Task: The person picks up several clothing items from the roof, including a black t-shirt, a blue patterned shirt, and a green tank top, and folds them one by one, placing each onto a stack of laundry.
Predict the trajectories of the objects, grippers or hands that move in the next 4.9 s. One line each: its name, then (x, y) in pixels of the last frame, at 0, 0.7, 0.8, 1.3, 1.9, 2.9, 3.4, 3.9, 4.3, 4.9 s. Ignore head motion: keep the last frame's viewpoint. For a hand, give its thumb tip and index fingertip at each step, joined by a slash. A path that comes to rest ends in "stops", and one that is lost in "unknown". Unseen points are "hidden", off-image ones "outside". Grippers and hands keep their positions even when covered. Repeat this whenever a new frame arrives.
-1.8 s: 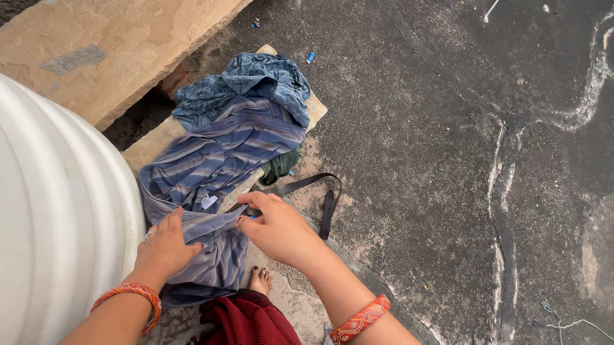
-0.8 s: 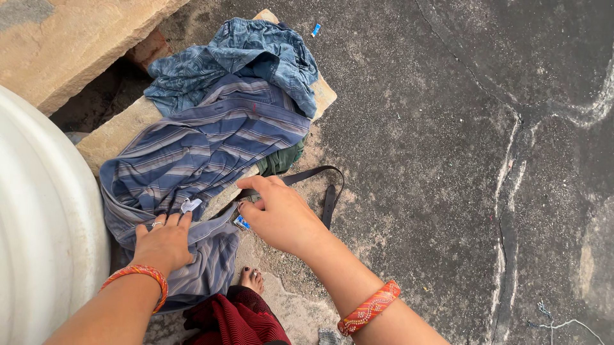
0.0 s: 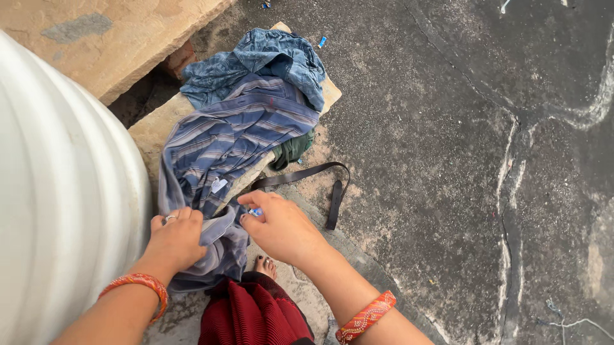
blue-grey striped shirt: (223, 172) (244, 252) (237, 290) outside outside hidden hidden hidden hidden hidden
left hand: (202, 251)/(195, 224) (200, 328)/(190, 272) (162, 338)/(127, 278) unknown
right hand: (244, 219)/(243, 202) (259, 298)/(260, 265) (283, 276)/(278, 257) outside/(504, 327) outside unknown

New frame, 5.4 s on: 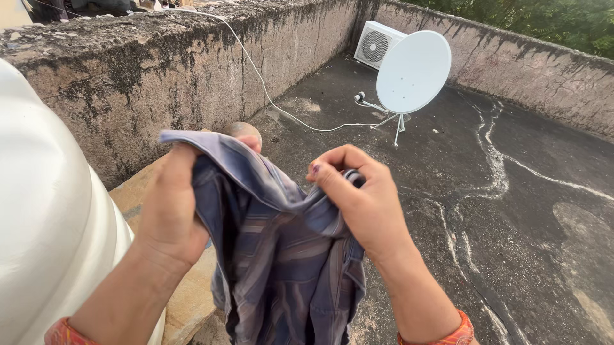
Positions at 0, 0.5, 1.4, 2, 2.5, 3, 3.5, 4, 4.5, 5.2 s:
blue-grey striped shirt: (283, 249) (258, 279) (257, 288) (241, 252) (221, 247) (216, 260) (226, 244) (177, 285) outside hidden
left hand: (193, 144)/(232, 152) (277, 236)/(272, 205) (253, 180)/(251, 168) (230, 176)/(228, 166) (221, 150)/(221, 150) (214, 139)/(223, 150) (167, 128)/(196, 134) (189, 256)/(185, 237) unknown
right hand: (315, 164)/(314, 170) (284, 165)/(299, 177) (311, 237)/(317, 225) (326, 173)/(319, 156) (254, 161)/(258, 153) (229, 186)/(239, 138) (208, 211)/(213, 159) (97, 238)/(120, 191) outside unknown

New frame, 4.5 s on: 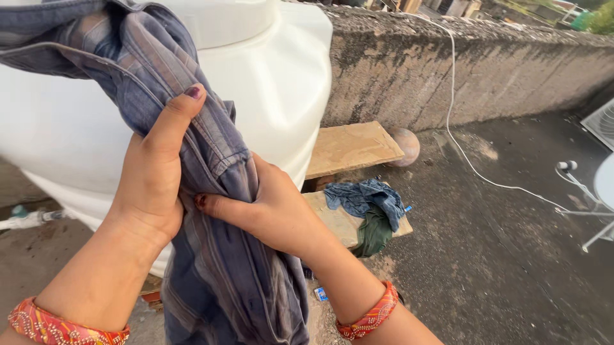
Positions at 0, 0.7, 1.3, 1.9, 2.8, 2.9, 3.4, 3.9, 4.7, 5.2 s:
blue-grey striped shirt: (221, 187) outside outside hidden hidden hidden hidden hidden hidden hidden
left hand: (192, 94)/(215, 99) outside unknown
right hand: (203, 204)/(216, 164) outside outside unknown

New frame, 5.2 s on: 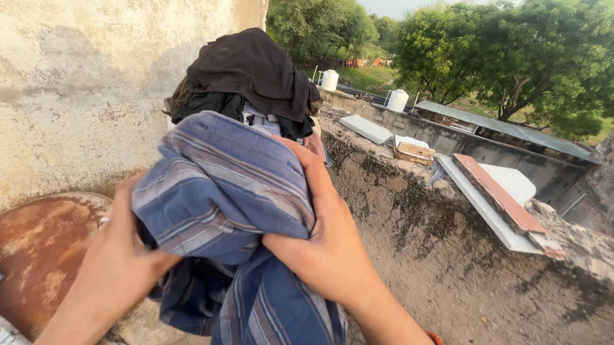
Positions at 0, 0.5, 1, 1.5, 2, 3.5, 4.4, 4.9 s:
blue-grey striped shirt: (240, 220) (237, 166) (257, 132) (287, 80) (283, 42) (281, 86) (276, 64) (276, 64)
left hand: (183, 245)/(138, 177) (211, 183)/(211, 161) (236, 128)/(230, 112) (226, 85)/(217, 52) (208, 21)/outside (218, 72)/(220, 64) (270, 45)/(264, 32) (271, 45)/(264, 33)
right hand: (272, 237)/(278, 140) (256, 162)/(246, 93) (281, 164)/(281, 139) (327, 95)/(337, 55) (312, 58)/(302, 6) (288, 80)/(274, 65) (267, 65)/(270, 48) (270, 63)/(271, 48)

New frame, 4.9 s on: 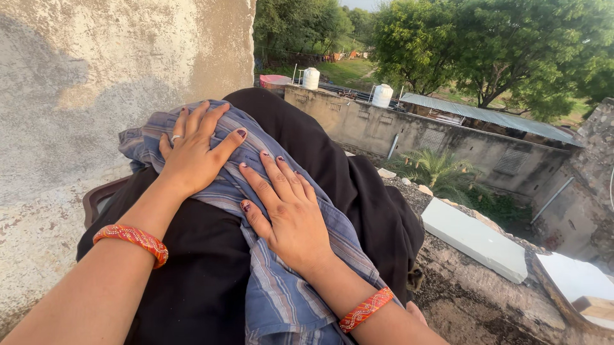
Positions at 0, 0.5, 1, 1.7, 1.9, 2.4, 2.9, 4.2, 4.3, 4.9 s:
left hand: (243, 139)/(225, 108) (245, 137)/(225, 108) (281, 189)/(241, 137) (394, 276)/(355, 201) (462, 289)/(412, 214) outside outside unknown
right hand: (244, 206)/(244, 167) (258, 218)/(259, 176) (321, 268)/(329, 210) outside/(497, 289) outside outside unknown

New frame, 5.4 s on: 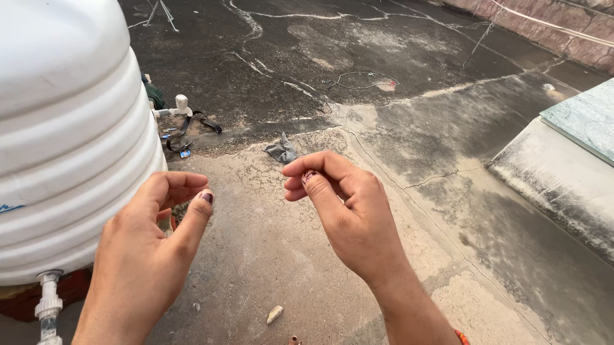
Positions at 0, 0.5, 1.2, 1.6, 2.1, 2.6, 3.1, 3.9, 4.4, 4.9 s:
left hand: (203, 199)/(197, 189) (266, 116)/(257, 115) (228, 62)/(224, 65) (206, 36)/(205, 40) (204, 16)/(202, 21) (200, 6)/(197, 13) outside (137, 3)/(125, 1) outside (111, 18)/(93, 16)
right hand: (309, 177)/(286, 176) (327, 91)/(311, 91) (274, 38)/(262, 43) (236, 15)/(225, 20) (230, 4)/(222, 8) outside outside outside outside outside

